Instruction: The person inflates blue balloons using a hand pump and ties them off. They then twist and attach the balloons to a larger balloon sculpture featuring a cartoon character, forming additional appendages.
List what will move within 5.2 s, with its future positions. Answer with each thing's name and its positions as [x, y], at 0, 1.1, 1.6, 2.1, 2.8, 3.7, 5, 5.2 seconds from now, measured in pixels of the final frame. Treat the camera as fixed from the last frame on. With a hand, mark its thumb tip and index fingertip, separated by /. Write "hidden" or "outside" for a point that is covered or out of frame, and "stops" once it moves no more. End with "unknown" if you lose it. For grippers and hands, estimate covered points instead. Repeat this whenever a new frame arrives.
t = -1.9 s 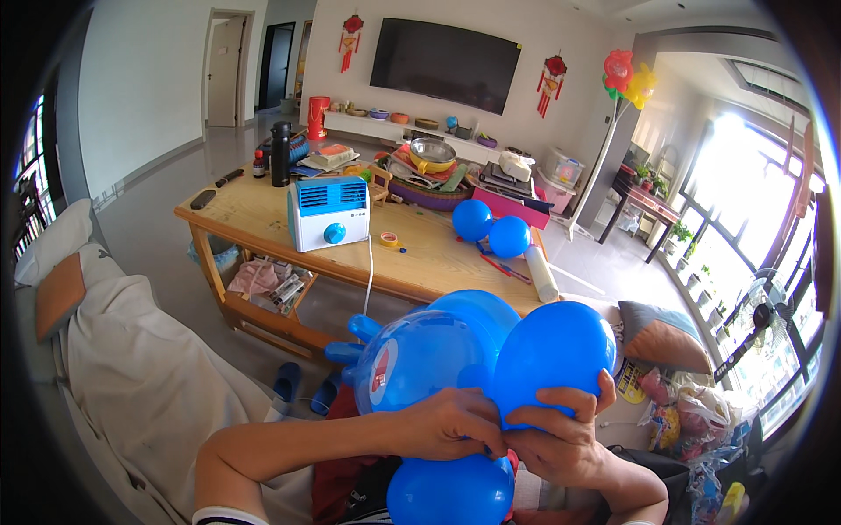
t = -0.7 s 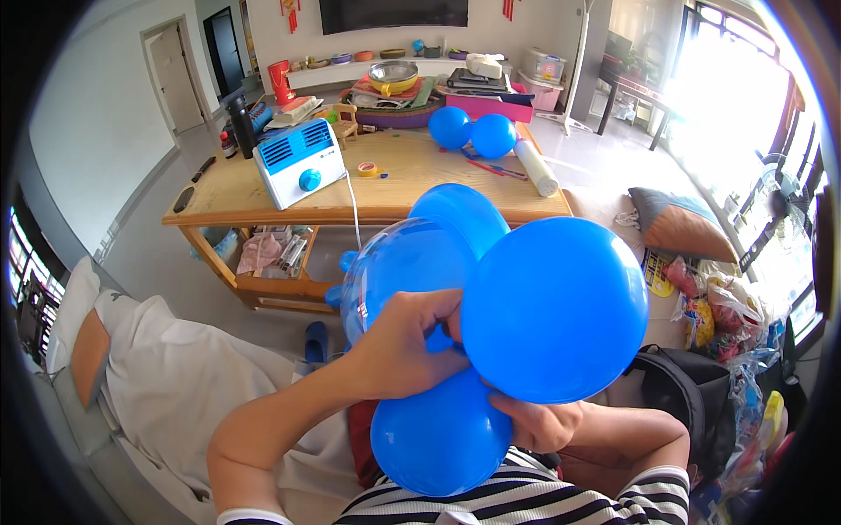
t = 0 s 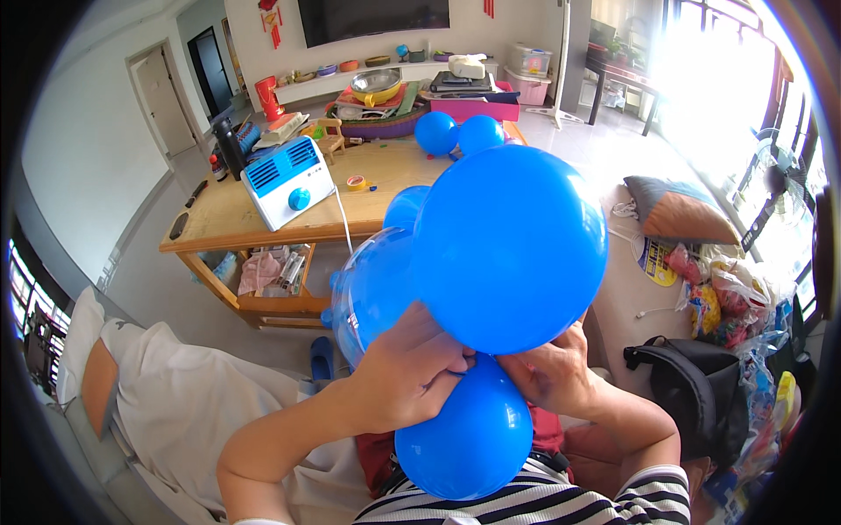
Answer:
blue balloon sculpture with looped ears: [385, 286] [366, 276] [363, 272] [363, 278] [374, 265] [376, 250] [328, 268] [329, 258]
left hand: [453, 369]/[457, 366] [443, 361]/[423, 363] [442, 356]/[426, 360] [413, 353]/[429, 344] [409, 341]/[426, 321] [410, 327]/[414, 309] [376, 395]/[366, 386] [389, 391]/[384, 383]
right hand: [499, 358]/[494, 347] [479, 352]/[476, 341] [482, 349]/[476, 334] [490, 377]/[493, 373] [545, 355]/[550, 349] [505, 400]/[497, 385] [429, 368]/[419, 345] [427, 359]/[430, 359]

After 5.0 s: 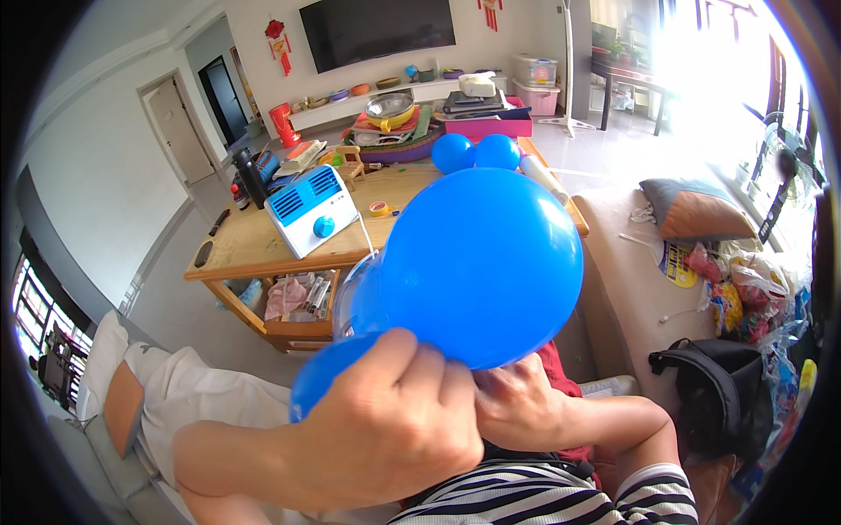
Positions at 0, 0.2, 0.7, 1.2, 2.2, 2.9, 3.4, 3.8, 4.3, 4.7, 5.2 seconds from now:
blue balloon sculpture with looped ears: [363, 297] [365, 287] [359, 292] [479, 296] [484, 290] [567, 130] [439, 258] [474, 276] [464, 270] [450, 271] [479, 272]
round blue balloon: [497, 154] [497, 154] [497, 154] [497, 154] [497, 154] [497, 154] [497, 154] [497, 149] [497, 145] [492, 153] [498, 28]
left hand: [413, 413]/[404, 406] [425, 409]/[421, 401] [441, 369]/[464, 352] [440, 410]/[438, 314] [458, 357]/[448, 305] [245, 227]/[263, 199] [372, 325]/[337, 281] [395, 325]/[350, 280] [477, 328]/[447, 278] [415, 311]/[397, 276] [428, 258]/[405, 220]
right hand: [461, 385]/[451, 365] [459, 378]/[462, 377] [469, 386]/[459, 375] [482, 382]/[468, 379] [484, 377]/[493, 353] [596, 268]/[586, 258] [484, 381]/[473, 378] [589, 204]/[587, 196] [505, 164]/[502, 142] [492, 167]/[492, 138] [506, 43]/[529, 20]

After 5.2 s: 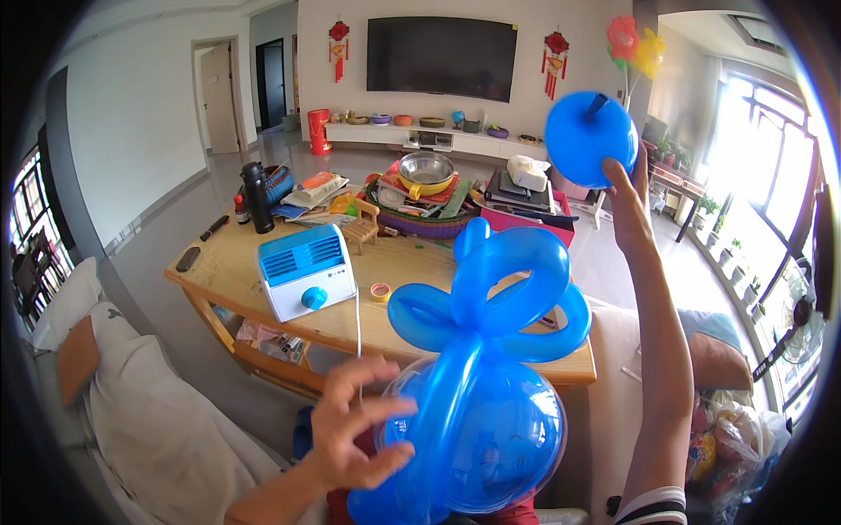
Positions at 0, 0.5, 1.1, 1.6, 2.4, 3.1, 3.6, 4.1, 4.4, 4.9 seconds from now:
round blue balloon: [591, 139] [333, 254] [267, 393] [235, 418] outside outside outside outside outside outside
round blue balloon: hidden hidden [475, 255] [486, 228] outside outside outside outside outside [337, 516]
left hand: [416, 446]/[403, 394] [355, 329]/[240, 225] [255, 429]/[220, 364] [234, 512]/[298, 454] outside/[323, 486] outside outside outside outside outside
right hand: [597, 168]/[624, 134] [517, 180]/[456, 138] [508, 277]/[482, 233] [499, 243]/[486, 196] outside outside/[423, 522] outside outside outside outside

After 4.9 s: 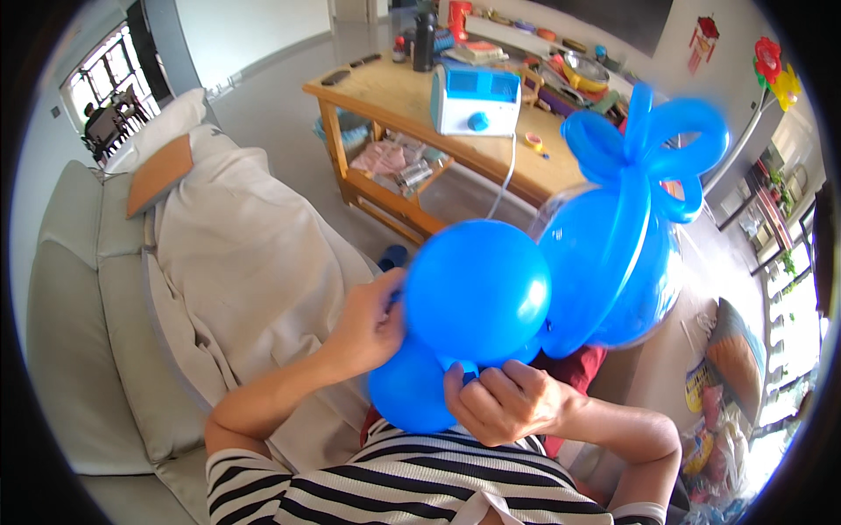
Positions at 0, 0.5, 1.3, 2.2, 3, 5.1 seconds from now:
round blue balloon: [413, 387] [433, 263] [426, 295] [471, 284] [470, 290] [621, 112]
round blue balloon: [476, 291] [457, 372] [443, 387] [423, 379] [417, 374] [554, 265]
left hand: [414, 301]/[411, 299] [426, 308]/[417, 312] [427, 331]/[428, 320] [433, 336]/[420, 326] [401, 327]/[406, 323] [543, 191]/[523, 191]
right hand: [475, 390]/[468, 376] [474, 281]/[473, 278] [442, 333]/[434, 310] [459, 331]/[449, 309] [437, 323]/[435, 319] [565, 259]/[584, 204]

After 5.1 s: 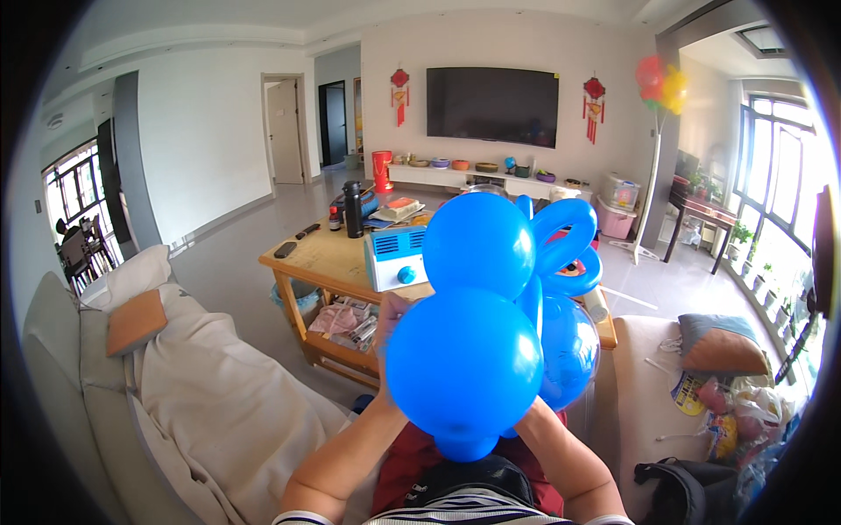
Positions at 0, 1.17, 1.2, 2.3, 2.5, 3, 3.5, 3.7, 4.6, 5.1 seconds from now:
blue balloon sculpture with looped ears: [559, 341] [559, 341] [532, 354] [425, 297] [420, 299] [420, 285] [371, 355] [364, 398] [371, 396] [370, 387]
round blue balloon: [480, 245] [654, 347] [649, 347] [566, 285] [547, 282] [548, 277] [489, 312] [450, 339] [443, 336] [437, 336]
round blue balloon: [464, 362] [677, 396] [674, 396] [565, 360] [569, 341] [576, 334] [486, 383] [446, 413] [475, 363] [472, 350]
left hand: [438, 318]/[425, 322] [532, 452]/[519, 429] [525, 445]/[501, 419] [411, 394]/[395, 361] [439, 398]/[397, 363] [454, 396]/[401, 362] [385, 427]/[386, 411] [408, 471]/[411, 492] [456, 406]/[447, 380] [439, 399]/[434, 390]
right hand: [470, 356]/[479, 316] [648, 392]/[646, 395] [643, 393]/[642, 394] [529, 366]/[534, 346] [525, 354]/[527, 341] [521, 341]/[521, 328] [464, 398]/[464, 383] [447, 412]/[447, 398] [453, 391]/[450, 374] [447, 380]/[448, 365]

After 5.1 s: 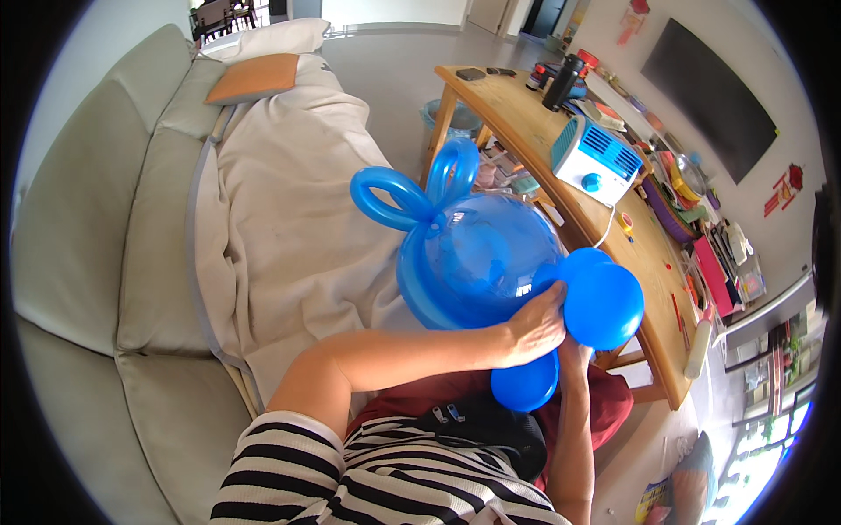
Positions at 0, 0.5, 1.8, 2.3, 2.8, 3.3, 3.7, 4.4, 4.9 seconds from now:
blue balloon sculpture with looped ears: [480, 260] [472, 263] [583, 239] [509, 238] [501, 243] [501, 233] [500, 239] [495, 243] [497, 247]
round blue balloon: [586, 265] [581, 267] [689, 305] [567, 262] [549, 262] hidden hidden [582, 269] [587, 270]
round blue balloon: [603, 306] [598, 302] [662, 373] [606, 288] [590, 288] [585, 277] [597, 284] [598, 304] [598, 307]
left hand: [545, 329]/[546, 316] [545, 324]/[550, 310] [589, 381]/[594, 369] [548, 311]/[554, 310] [528, 313]/[537, 312] [543, 293]/[552, 294] [546, 294]/[550, 293] [540, 300]/[555, 301] [537, 303]/[548, 302]
right hand: [561, 314]/[572, 299] [541, 318]/[561, 292] [611, 350]/[618, 338] [560, 316]/[577, 297] [567, 304]/[574, 290] [541, 307]/[550, 289] [545, 309]/[558, 287] [543, 317]/[543, 298] [541, 311]/[557, 285]

